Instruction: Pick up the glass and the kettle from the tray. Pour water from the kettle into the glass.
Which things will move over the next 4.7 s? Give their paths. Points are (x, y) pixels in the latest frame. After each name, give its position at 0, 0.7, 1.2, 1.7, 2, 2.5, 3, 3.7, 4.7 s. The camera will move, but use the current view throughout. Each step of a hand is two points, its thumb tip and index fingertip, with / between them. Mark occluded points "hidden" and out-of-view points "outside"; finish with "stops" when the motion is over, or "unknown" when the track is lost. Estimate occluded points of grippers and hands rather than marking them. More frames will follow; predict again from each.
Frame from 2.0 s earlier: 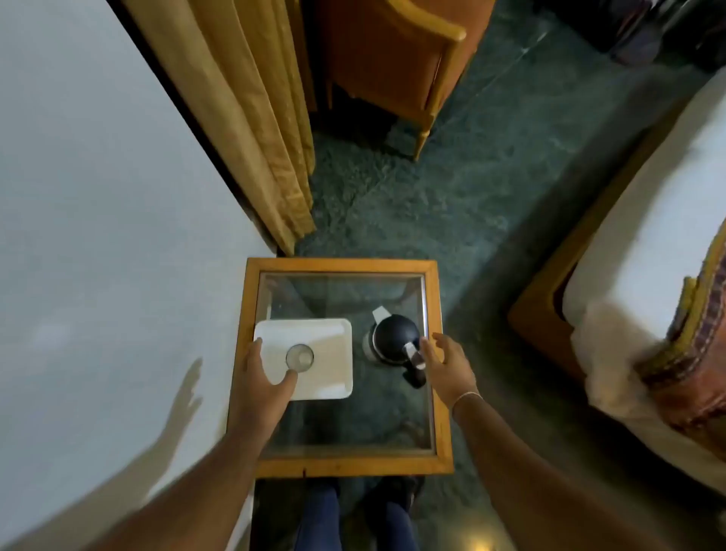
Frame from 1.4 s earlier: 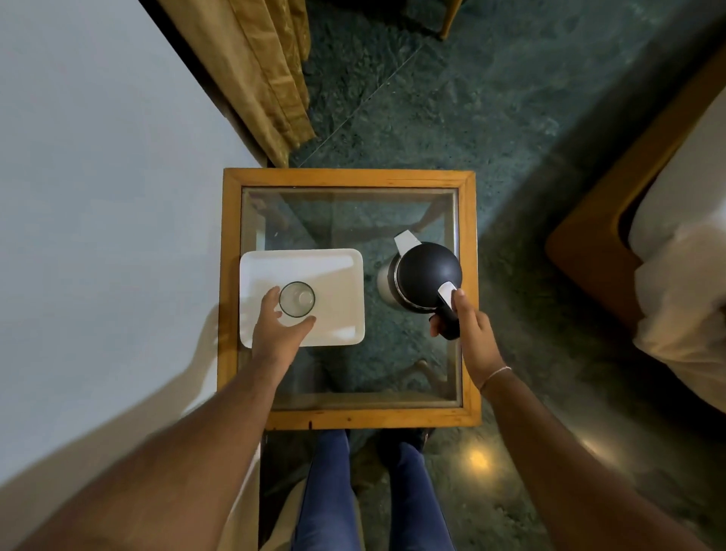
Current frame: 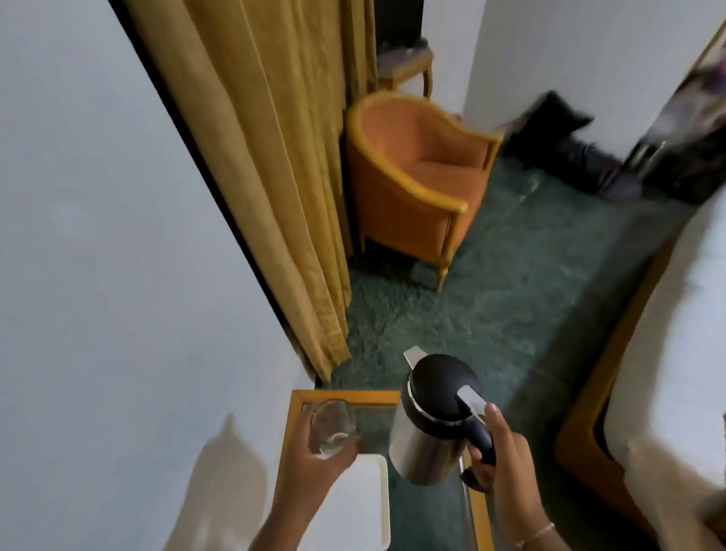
clear drinking glass: (332, 428) (281, 43) outside outside outside (366, 18) (403, 62) (438, 103) (469, 114)
steel kettle with black lid: (434, 418) outside hidden hidden hidden hidden hidden hidden hidden
left hand: (361, 444)/(333, 412) outside outside outside outside (485, 31)/outside (525, 102)/outside (548, 103)/(494, 8) (576, 112)/(514, 9)

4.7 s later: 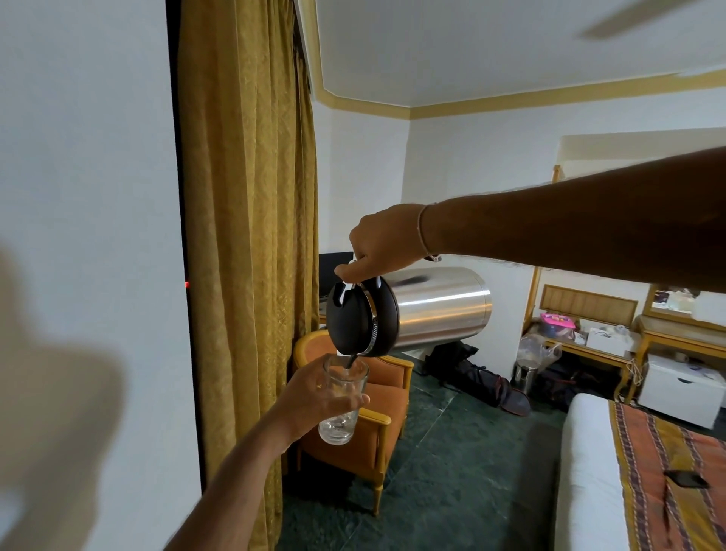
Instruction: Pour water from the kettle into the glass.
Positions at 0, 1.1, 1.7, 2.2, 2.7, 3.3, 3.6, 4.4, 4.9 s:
clear drinking glass: (341, 400) (339, 402) (340, 401) (342, 403) (339, 401) (339, 402) (340, 400) (334, 405) (323, 425)
steel kettle with black lid: (406, 309) (394, 310) (397, 312) (399, 311) (393, 310) (394, 309) (396, 312) (404, 333) (408, 387)
left hand: (368, 398)/(358, 364) (362, 398)/(354, 372) (365, 399)/(354, 367) (367, 401)/(356, 370) (363, 399)/(354, 370) (365, 399)/(355, 373) (365, 398)/(353, 373) (356, 404)/(346, 380) (345, 428)/(337, 397)
right hand: (336, 269)/(378, 258) (331, 271)/(383, 259) (336, 277)/(381, 266) (341, 278)/(374, 268) (341, 276)/(379, 267) (337, 273)/(391, 264) (340, 273)/(391, 267) (349, 277)/(397, 279) (375, 290)/(414, 319)

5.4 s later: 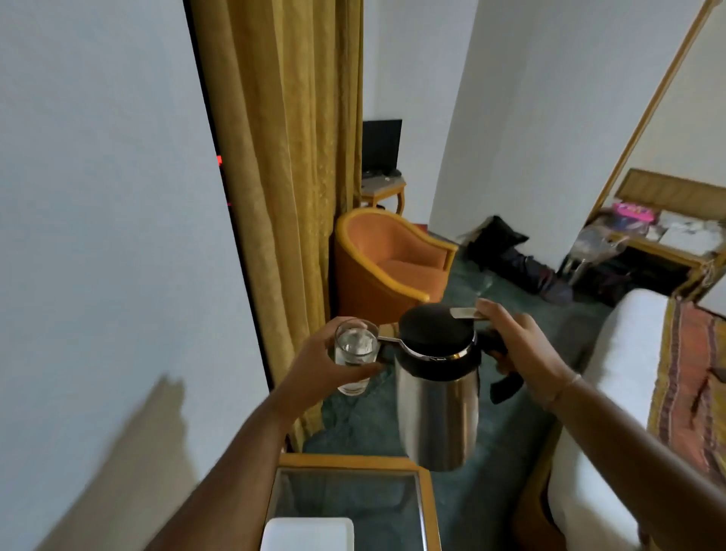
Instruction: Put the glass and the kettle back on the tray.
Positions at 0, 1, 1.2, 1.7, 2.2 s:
clear drinking glass: (355, 356) (306, 541) (305, 549) outside outside
steel kettle with black lid: (438, 384) (398, 527) (394, 530) (390, 537) (393, 542)
left hand: (382, 373)/(369, 332) outside/(310, 523) outside/(309, 530) outside/(308, 541) outside/(311, 542)
right hand: (476, 311)/(485, 357) (430, 524)/outside (424, 529)/outside (420, 540)/outside (426, 548)/outside

